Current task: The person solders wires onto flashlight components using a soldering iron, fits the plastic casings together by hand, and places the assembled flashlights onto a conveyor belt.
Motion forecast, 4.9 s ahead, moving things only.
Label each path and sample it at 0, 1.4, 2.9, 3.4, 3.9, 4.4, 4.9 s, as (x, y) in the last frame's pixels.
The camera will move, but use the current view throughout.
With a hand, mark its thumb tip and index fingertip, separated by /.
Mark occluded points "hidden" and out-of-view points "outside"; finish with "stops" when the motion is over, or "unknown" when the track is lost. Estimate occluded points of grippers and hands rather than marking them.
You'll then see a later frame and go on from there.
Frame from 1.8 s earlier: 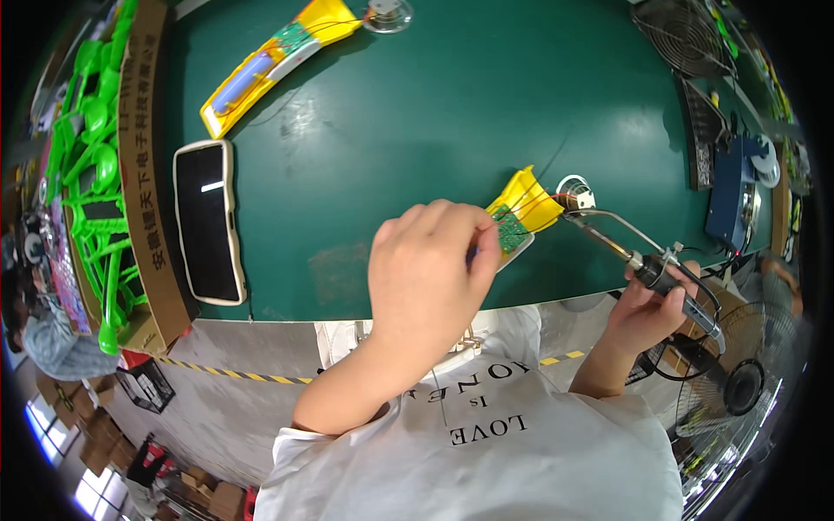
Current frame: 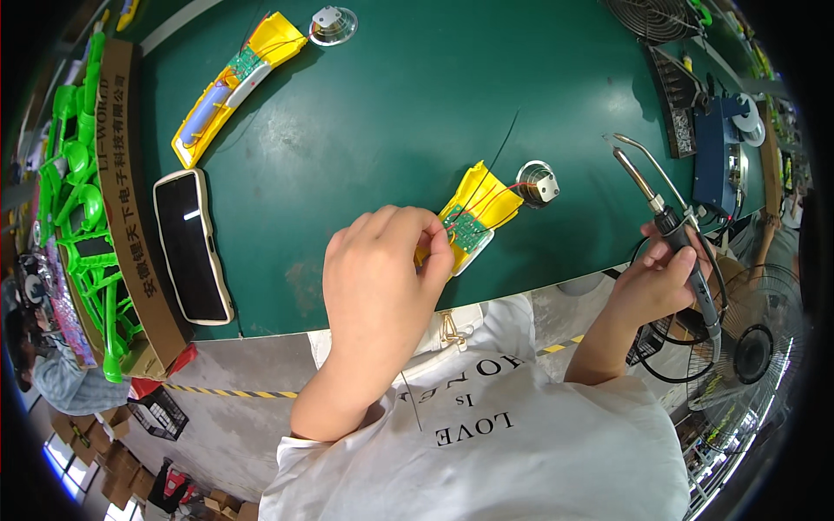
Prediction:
soldering iron with solder feed tube: (672, 229) (680, 225) (717, 189) (716, 175) (719, 182) (719, 188) (723, 201)
right hand: (687, 248)/(685, 227) (688, 243)/(687, 216) (721, 189)/(712, 187) (716, 169)/(708, 169) (722, 179)/(713, 177) (723, 189)/(717, 185) (726, 205)/(720, 197)

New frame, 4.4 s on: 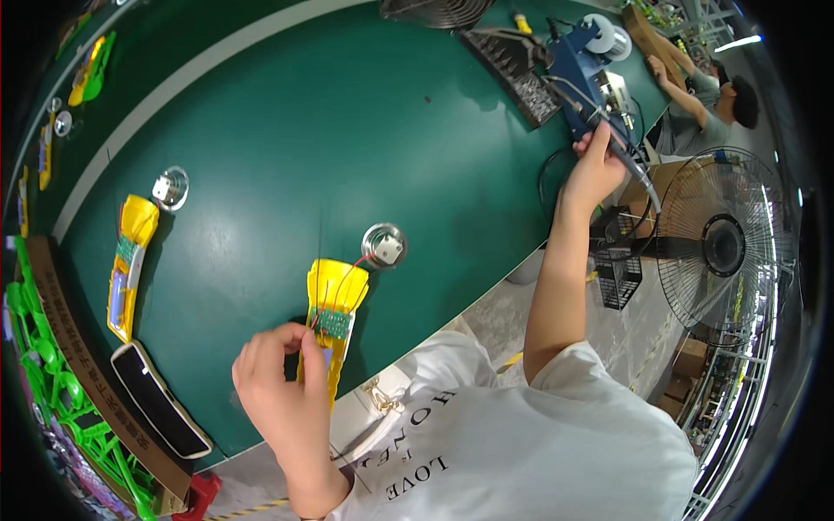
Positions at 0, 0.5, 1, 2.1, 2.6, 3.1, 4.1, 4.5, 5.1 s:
soldering iron with solder feed tube: (601, 126) (610, 137) (579, 235) (442, 300) (443, 304) (445, 306) (478, 293) (515, 265) (477, 298)
right hand: (604, 125)/(598, 124) (614, 139)/(605, 135) (612, 242)/(586, 222) (445, 311)/(449, 281) (445, 316)/(450, 286) (445, 316)/(451, 287) (477, 297)/(488, 277) (523, 266)/(522, 248) (481, 307)/(489, 276)

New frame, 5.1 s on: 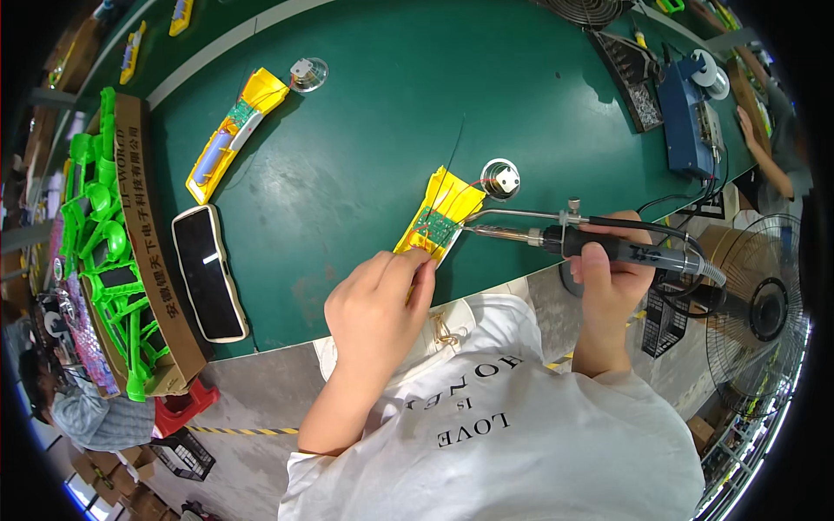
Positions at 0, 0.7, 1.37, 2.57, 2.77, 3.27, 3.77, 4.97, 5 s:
soldering iron with solder feed tube: (576, 242) (548, 238) (540, 230) (534, 225) (550, 220) (589, 210) (644, 188) (619, 171) (617, 169)
yellow flashlight half with battery and circuit board: (433, 234) (432, 230) (435, 230) (433, 229) (433, 229) (432, 230) (430, 237) (405, 256) (405, 256)
green flashlight half with solar panel: hidden hidden hidden hidden hidden hidden hidden (174, 241) (227, 233)
left hand: (423, 265)/(418, 263) (423, 266)/(418, 266) (423, 267)/(421, 267) (423, 266)/(421, 266) (423, 266)/(421, 265) (421, 269)/(419, 267) (422, 281)/(396, 239) (171, 242)/(155, 235) (224, 228)/(208, 220)
right hand: (579, 251)/(590, 226) (547, 242)/(562, 218) (536, 231)/(553, 205) (531, 224)/(549, 203) unknown

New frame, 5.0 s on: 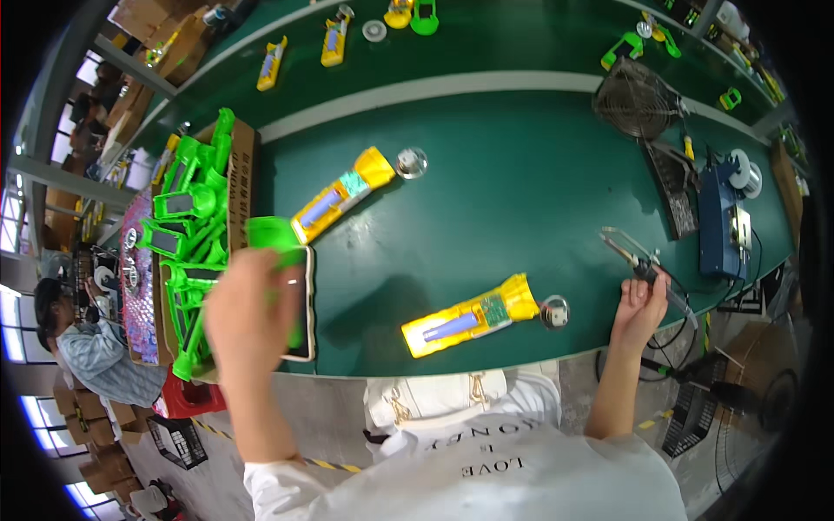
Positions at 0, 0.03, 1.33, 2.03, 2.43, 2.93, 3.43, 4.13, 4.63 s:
soldering iron with solder feed tube: (649, 272) (648, 271) (648, 269) (520, 250) (538, 225) (537, 223) (546, 221) (542, 232) (526, 254)
green flashlight half with solar panel: (279, 267) (327, 275) (456, 274) (446, 277) (455, 277) stops
left hand: (278, 267)/(266, 258) (326, 271)/(316, 262) (439, 326)/(436, 321) (407, 306)/(406, 297) (412, 302)/(408, 293) (424, 308)/(416, 302) (416, 320)/(407, 314) (424, 324)/(414, 317) (411, 323)/(408, 316)
right hand: (665, 275)/(654, 265) (665, 274)/(654, 264) (670, 268)/(655, 252) (522, 241)/(520, 237) (551, 209)/(541, 213) (549, 206)/(538, 212) (558, 204)/(546, 212) (554, 220)/(544, 219) (536, 245)/(531, 241)

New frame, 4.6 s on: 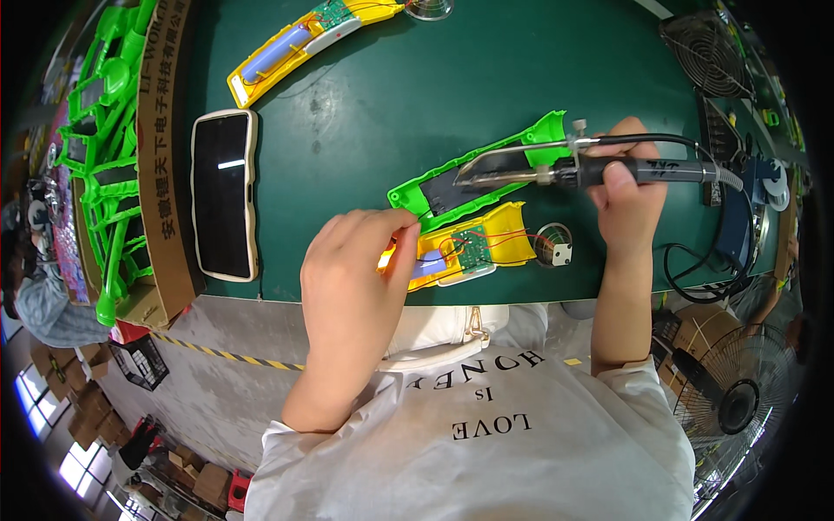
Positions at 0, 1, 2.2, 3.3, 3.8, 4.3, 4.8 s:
soldering iron with solder feed tube: (589, 171) (554, 194) (555, 194) (572, 188) (613, 136) (632, 165) (624, 231)
green flashlight half with solar panel: (477, 177) (477, 177) (477, 177) (477, 177) (477, 177) (446, 191) (443, 182)
right hand: (608, 164)/(598, 155) (551, 199)/(581, 142) (558, 198)/(564, 166) (580, 187)/(575, 169) (636, 126)/(617, 123) (656, 160)/(638, 152) (629, 239)/(642, 212)

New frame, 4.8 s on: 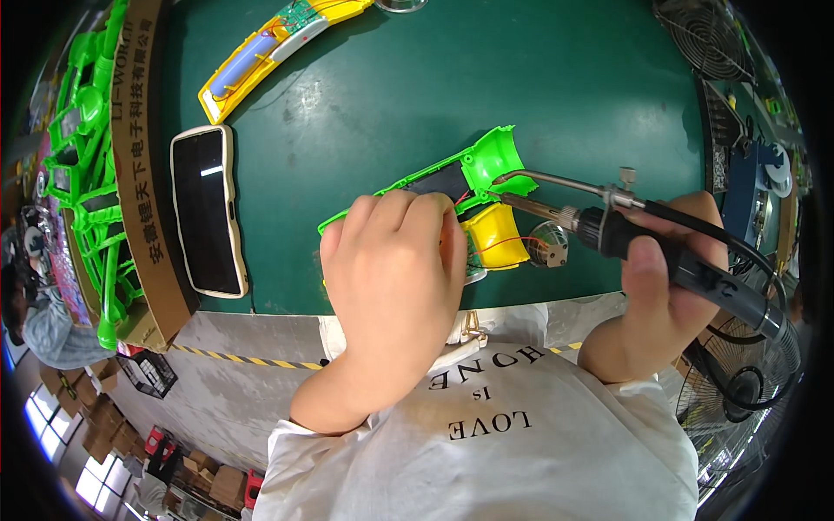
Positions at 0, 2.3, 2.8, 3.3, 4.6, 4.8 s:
soldering iron with solder feed tube: (623, 238) (566, 233) (566, 232) (570, 234) (689, 223) (700, 235)
right hand: (628, 248)/(643, 216) (561, 246)/(577, 220) (562, 246)/(575, 216) (567, 245)/(578, 218) (712, 221)/(709, 205) (721, 236)/(717, 221)

